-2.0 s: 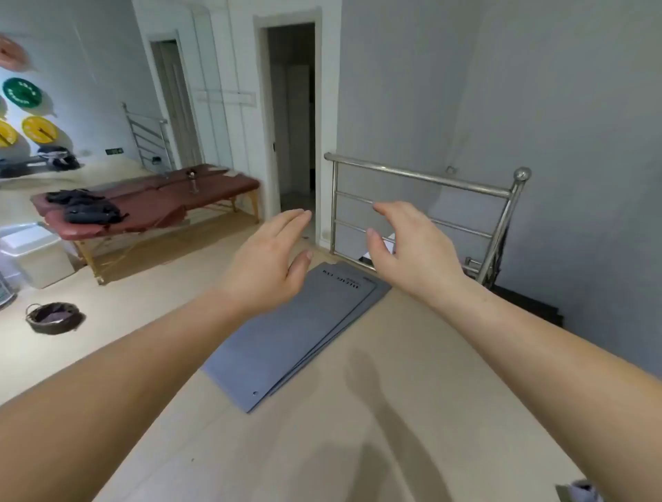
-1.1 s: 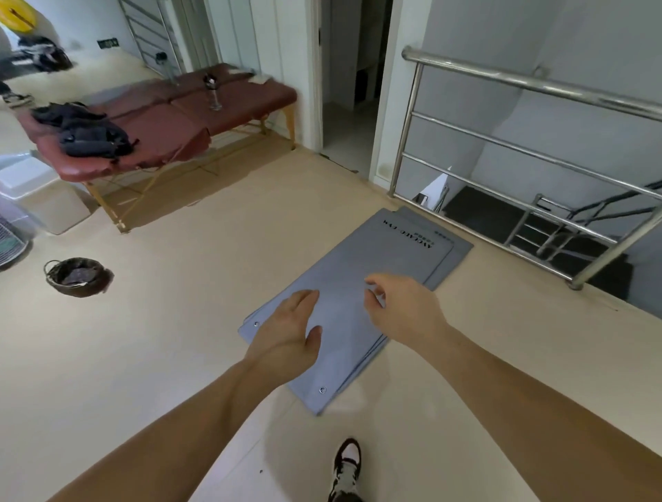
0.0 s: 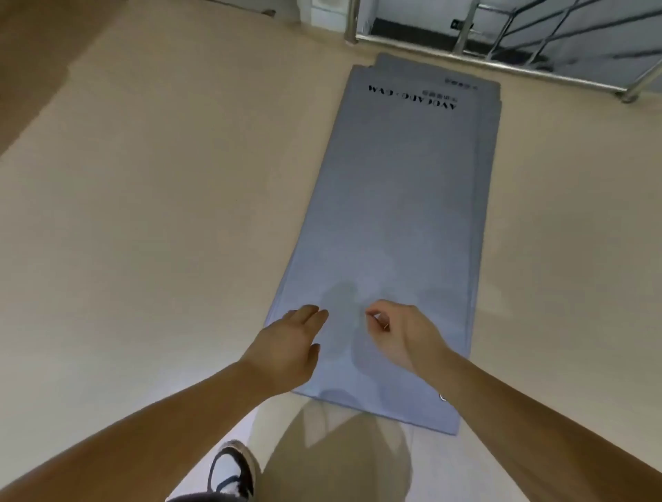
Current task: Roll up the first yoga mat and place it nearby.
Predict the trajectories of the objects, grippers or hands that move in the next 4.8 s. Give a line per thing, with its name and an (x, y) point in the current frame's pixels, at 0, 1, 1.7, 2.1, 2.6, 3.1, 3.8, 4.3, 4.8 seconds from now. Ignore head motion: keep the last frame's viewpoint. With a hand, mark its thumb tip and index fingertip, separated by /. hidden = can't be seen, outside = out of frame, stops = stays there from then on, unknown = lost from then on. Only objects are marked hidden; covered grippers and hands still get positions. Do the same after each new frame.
gray yoga mat with black underside: (393, 228) (385, 260) (390, 245) (380, 270) (381, 268) (382, 266) (375, 275) (376, 275) (381, 271)
left hand: (313, 345)/(322, 311) (298, 403)/(314, 373) (323, 354)/(317, 347) (328, 354)/(319, 357) (339, 393)/(362, 354) (341, 382)/(364, 342) (328, 387)/(352, 357) (325, 387)/(352, 345) (329, 358)/(354, 334)
right hand: (371, 321)/(368, 325) (342, 385)/(349, 367) (372, 370)/(378, 371) (377, 367)/(389, 381) (370, 342)/(382, 336) (378, 397)/(382, 345) (378, 392)/(378, 357) (377, 375)/(381, 353) (375, 355)/(388, 339)

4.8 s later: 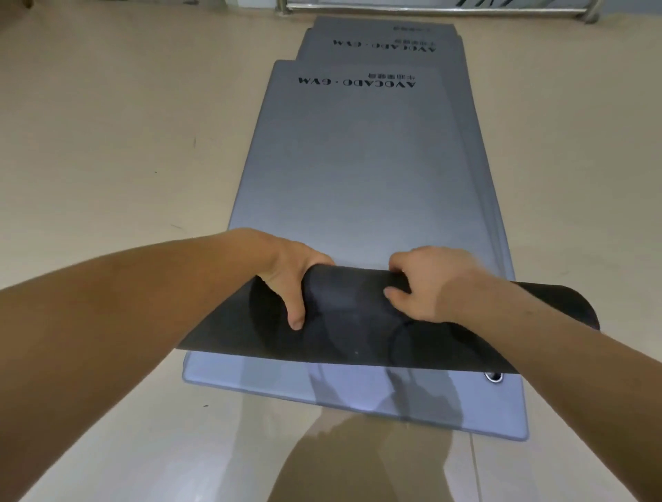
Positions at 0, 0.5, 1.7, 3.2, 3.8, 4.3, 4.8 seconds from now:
gray yoga mat with black underside: (367, 233) (367, 230) (359, 264) (355, 243) (365, 250) (377, 291) (383, 278)
left hand: (295, 329)/(335, 287) (316, 348)/(342, 253) (318, 404)/(328, 317) (304, 324)/(322, 241) (312, 321)/(324, 243) (320, 348)/(354, 299) (315, 359)/(332, 287)
right hand: (376, 302)/(393, 275) (384, 344)/(386, 266) (395, 361)/(370, 295) (361, 324)/(367, 240) (368, 320)/(369, 252) (407, 349)/(387, 277) (393, 333)/(385, 256)

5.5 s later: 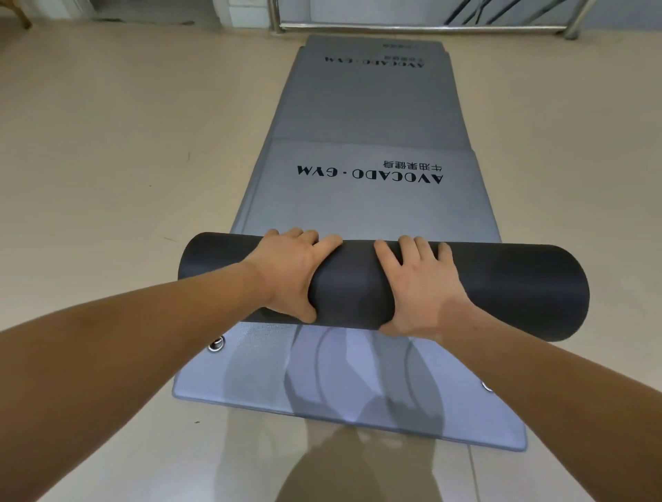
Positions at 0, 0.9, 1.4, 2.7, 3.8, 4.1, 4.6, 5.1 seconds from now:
gray yoga mat with black underside: (372, 264) (354, 287) (349, 271) (342, 272) (349, 282) (346, 281) (337, 271) (339, 260)
left hand: (315, 318)/(335, 245) (295, 377)/(302, 290) (295, 320)/(305, 246) (260, 325)/(272, 241) (344, 312)/(306, 273) (298, 327)/(290, 294) (283, 320)/(278, 301) (308, 345)/(288, 308)
right hand: (378, 329)/(382, 244) (351, 324)/(343, 253) (350, 323)/(345, 241) (320, 311)/(315, 238) (384, 259)/(383, 236) (330, 304)/(363, 254) (308, 322)/(373, 262) (317, 291)/(355, 240)

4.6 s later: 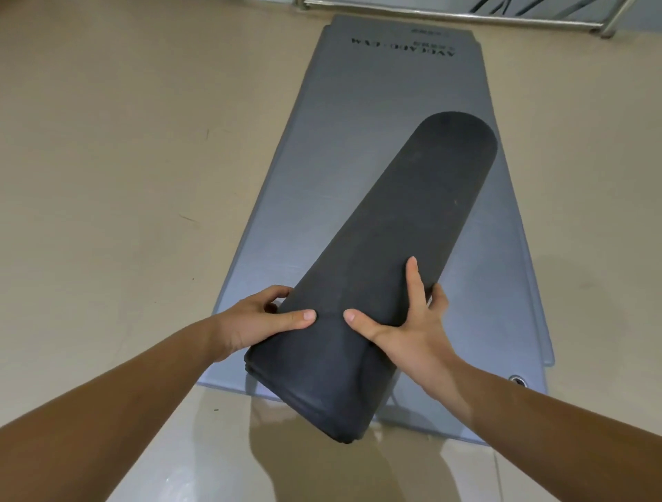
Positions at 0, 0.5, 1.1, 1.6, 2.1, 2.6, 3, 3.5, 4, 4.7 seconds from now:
gray yoga mat with black underside: (378, 264) (396, 250) (300, 266) (20, 212) outside outside outside outside outside outside
left hand: (319, 311)/(308, 291) (349, 340)/(320, 299) (269, 350)/(252, 280) (74, 308)/(66, 252) (65, 331)/(28, 270) outside (8, 338)/outside outside outside outside
right hand: (348, 316)/(414, 256) (359, 284)/(396, 231) (305, 307)/(341, 246) (89, 268)/(148, 207) (47, 261)/(96, 209) outside/(30, 216) (14, 281)/(42, 225) outside/(64, 230) outside outside

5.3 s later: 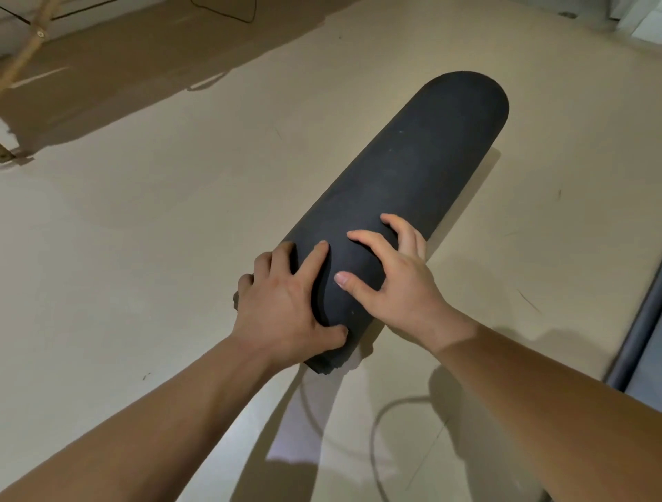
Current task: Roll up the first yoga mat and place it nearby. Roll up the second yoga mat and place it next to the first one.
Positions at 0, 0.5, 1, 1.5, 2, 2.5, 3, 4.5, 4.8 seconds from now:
gray yoga mat with black underside: (388, 202) (376, 184) (415, 206) hidden hidden hidden hidden hidden hidden
gray yoga mat with black underside: (649, 362) (649, 362) (649, 362) (649, 362) outside outside hidden outside outside
left hand: (348, 327)/(322, 239) (331, 291)/(304, 213) (347, 285)/(325, 220) outside/(630, 458) outside outside outside outside outside
right hand: (339, 275)/(351, 234) (354, 252)/(361, 226) (397, 285)/(396, 266) outside/(658, 486) outside outside outside outside outside

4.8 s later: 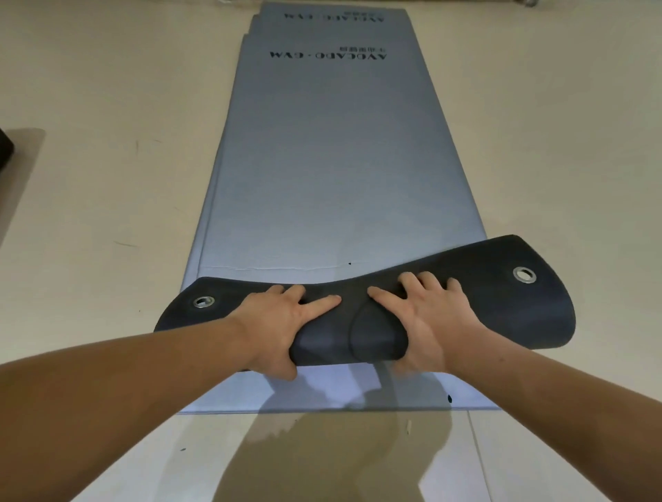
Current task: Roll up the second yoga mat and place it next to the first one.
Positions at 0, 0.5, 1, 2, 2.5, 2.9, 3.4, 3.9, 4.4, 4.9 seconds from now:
gray yoga mat with black underside: (341, 212) (333, 241) (335, 221) (331, 258) (328, 240) (325, 244) (328, 239) (332, 233) (315, 286) (298, 281)
left hand: (293, 368)/(337, 290) (269, 385)/(317, 329) (303, 349)/(315, 255) (283, 381)/(311, 301) (290, 366)/(305, 283) (286, 350)/(306, 289) (296, 335)/(307, 250) (288, 326)/(302, 235) (277, 365)/(302, 300) (271, 323)/(269, 273)
right hand: (384, 365)/(371, 288) (398, 388)/(366, 330) (376, 279)/(383, 247) (377, 374)/(343, 298) (356, 296)/(357, 260) (351, 353)/(336, 271) (340, 242)/(357, 222) (337, 323)/(342, 224) (350, 366)/(331, 287) (324, 288)/(324, 235)

